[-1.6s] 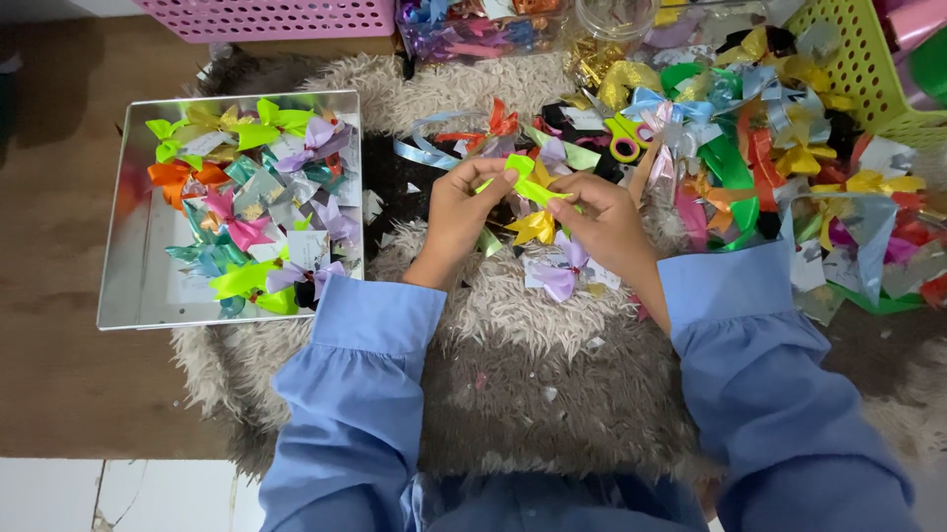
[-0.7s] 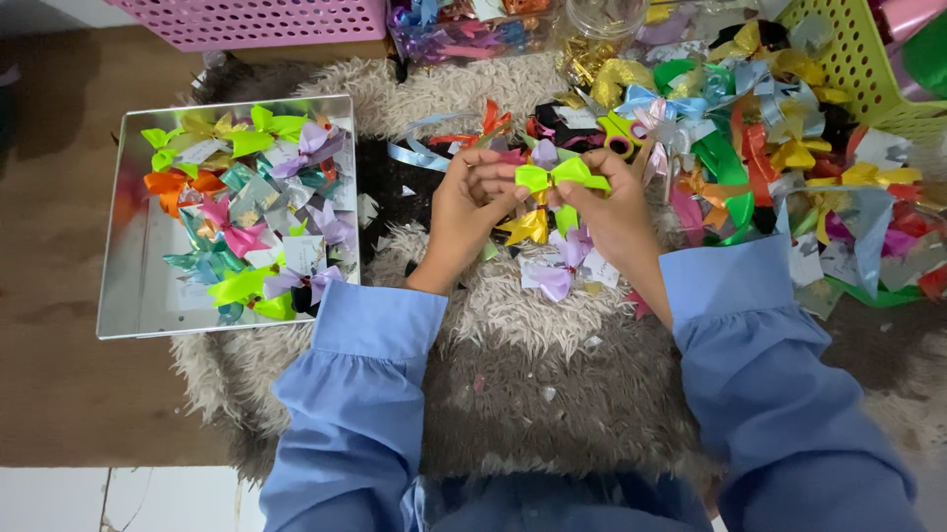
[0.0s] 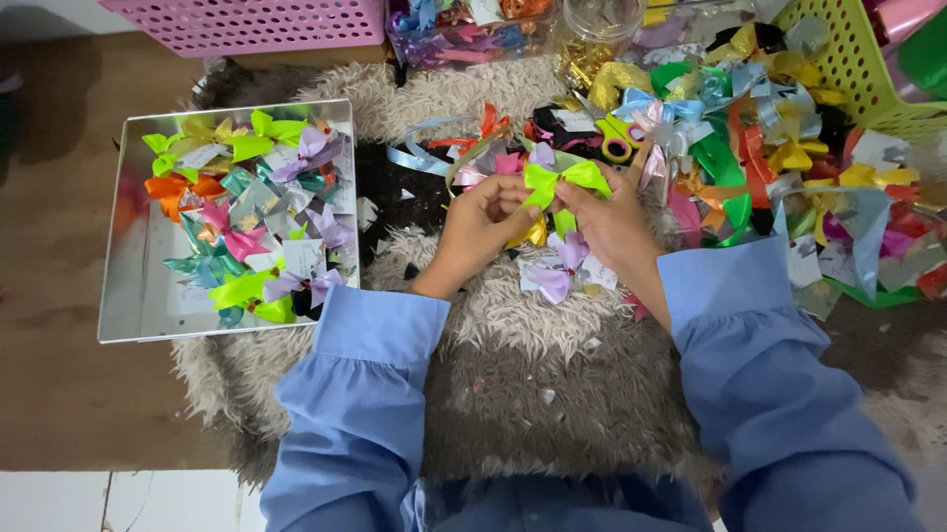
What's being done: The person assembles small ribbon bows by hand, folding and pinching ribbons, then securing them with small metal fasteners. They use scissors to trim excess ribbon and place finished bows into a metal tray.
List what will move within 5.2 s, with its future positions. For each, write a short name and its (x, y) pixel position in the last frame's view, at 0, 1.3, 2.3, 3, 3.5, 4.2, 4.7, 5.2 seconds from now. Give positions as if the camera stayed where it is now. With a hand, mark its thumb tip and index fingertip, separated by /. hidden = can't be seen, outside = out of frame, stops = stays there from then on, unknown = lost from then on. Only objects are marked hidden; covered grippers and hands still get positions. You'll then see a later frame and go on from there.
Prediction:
neon green ribbon bow: (559, 180) (518, 182) (526, 197) (543, 193) (542, 192) (533, 189) (541, 172) (462, 121)
left hand: (542, 211)/(533, 186) (513, 180)/(509, 177) (530, 196)/(521, 189) (530, 195)/(524, 181) (539, 206)/(531, 189) (521, 189)/(517, 180) (515, 185)/(511, 166) (427, 160)/(417, 147)
right hand: (557, 187)/(568, 176) (540, 199)/(544, 208) (545, 203)/(553, 212) (555, 186)/(559, 182) (546, 199)/(548, 189) (545, 191)/(541, 190) (581, 174)/(572, 176) (633, 148)/(575, 145)

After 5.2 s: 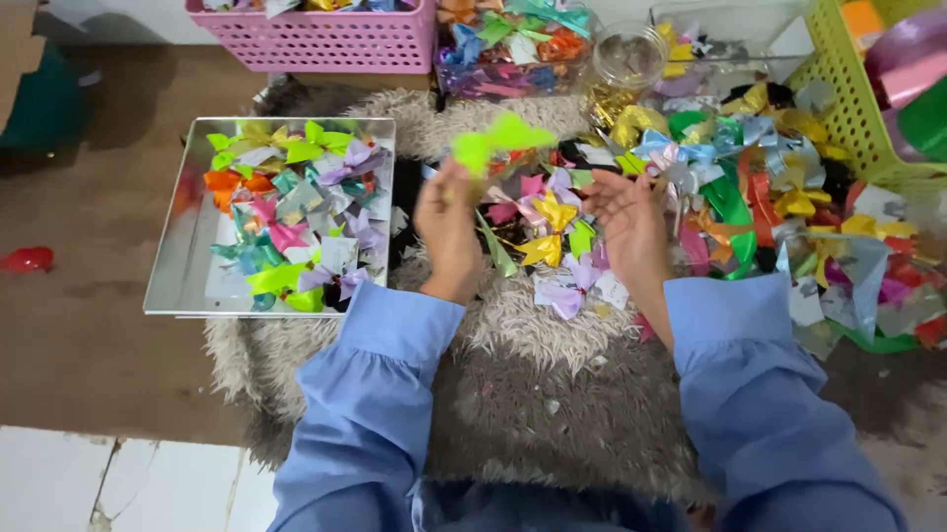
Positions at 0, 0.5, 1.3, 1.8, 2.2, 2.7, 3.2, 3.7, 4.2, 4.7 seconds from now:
neon green ribbon bow: (496, 142) (359, 177) stops
yellow bow with printed tag: (549, 231) (549, 231) (549, 231) (555, 250) (625, 151) (839, 108) outside outside outside (824, 206)
pink ribbon strip: (645, 327) (645, 327) (645, 327) (645, 327) (645, 327) (684, 305) (685, 244) (687, 288) stops
lilac bow with white tag: (573, 287) (573, 287) (573, 287) (573, 287) (573, 287) (598, 269) (589, 271) (580, 273) stops
neon green bow with white tag: (580, 236) (580, 236) (580, 236) (578, 234) (572, 208) (554, 218) stops
pink ribbon bow: (513, 201) (513, 201) (513, 201) (534, 209) (521, 195) (504, 213) stops
left hand: (461, 173)/(452, 161) (440, 183)/(414, 163) (506, 196)/(501, 163) (524, 221)/(537, 187) (510, 203)/(498, 158) (625, 373)/(651, 349) (652, 259)/(644, 271) (685, 337)/(676, 333) (687, 339)/(685, 337) (674, 329)/(674, 329)
right hand: (650, 178)/(597, 172) (642, 179)/(590, 179) (623, 183)/(587, 191) (563, 240)/(553, 221) (601, 177)/(595, 181) (784, 113)/(808, 158) (925, 107)/(938, 160) (917, 114)/(897, 135) (907, 118)/(875, 129) (757, 162)/(804, 116)

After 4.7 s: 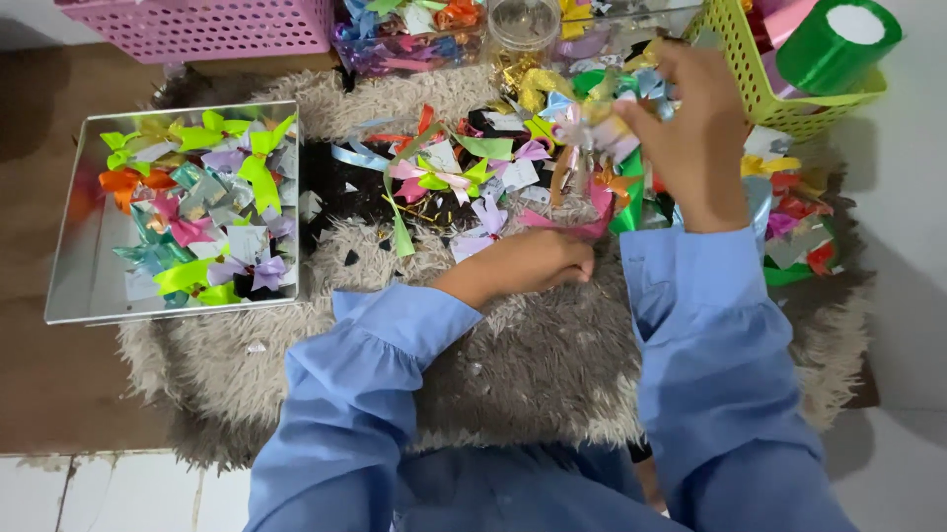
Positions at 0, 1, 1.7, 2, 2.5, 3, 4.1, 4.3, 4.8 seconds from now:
yellow bow with printed tag: (602, 112) (536, 165) stops
pink ribbon strip: (565, 225) (565, 225) (547, 219) (555, 208) stops
left hand: (582, 279)/(582, 279) (512, 298)/(514, 275) (527, 299)/(544, 290) (524, 301)/(533, 285) (527, 299)/(526, 280) (519, 284)/(514, 280) (520, 280)/(522, 278) (521, 274)/(526, 269) (455, 207)/(463, 203)
right hand: (624, 102)/(654, 51) (568, 270)/(565, 262) (554, 260)/(554, 256) (549, 242)/(545, 243) (556, 263)/(552, 243) (551, 219)/(548, 222) (545, 272)/(541, 269) (546, 272)/(544, 269) (537, 274)/(541, 269)

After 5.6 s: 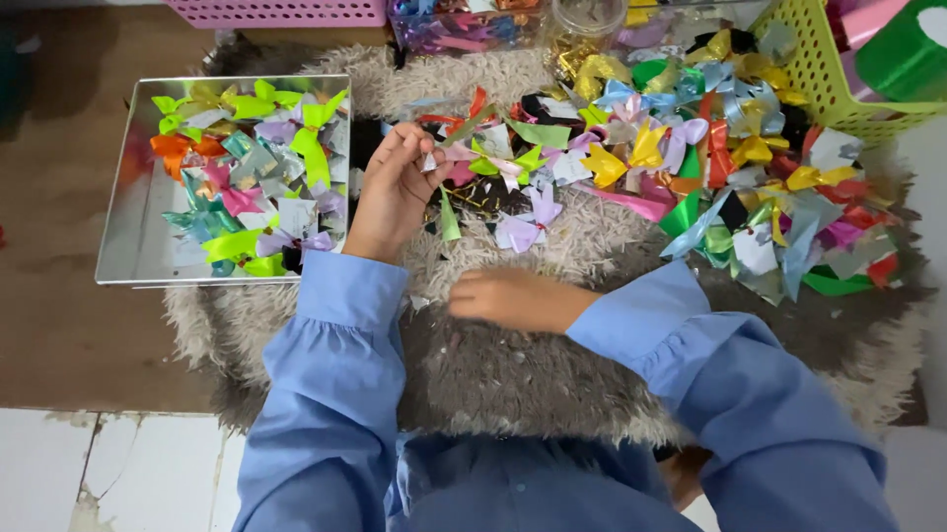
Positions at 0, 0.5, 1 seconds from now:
left hand: (409, 137)/(422, 135) (401, 132)/(412, 133) (434, 142)/(441, 141)
right hand: (462, 308)/(461, 312) (419, 302)/(413, 303) (479, 228)/(474, 224)

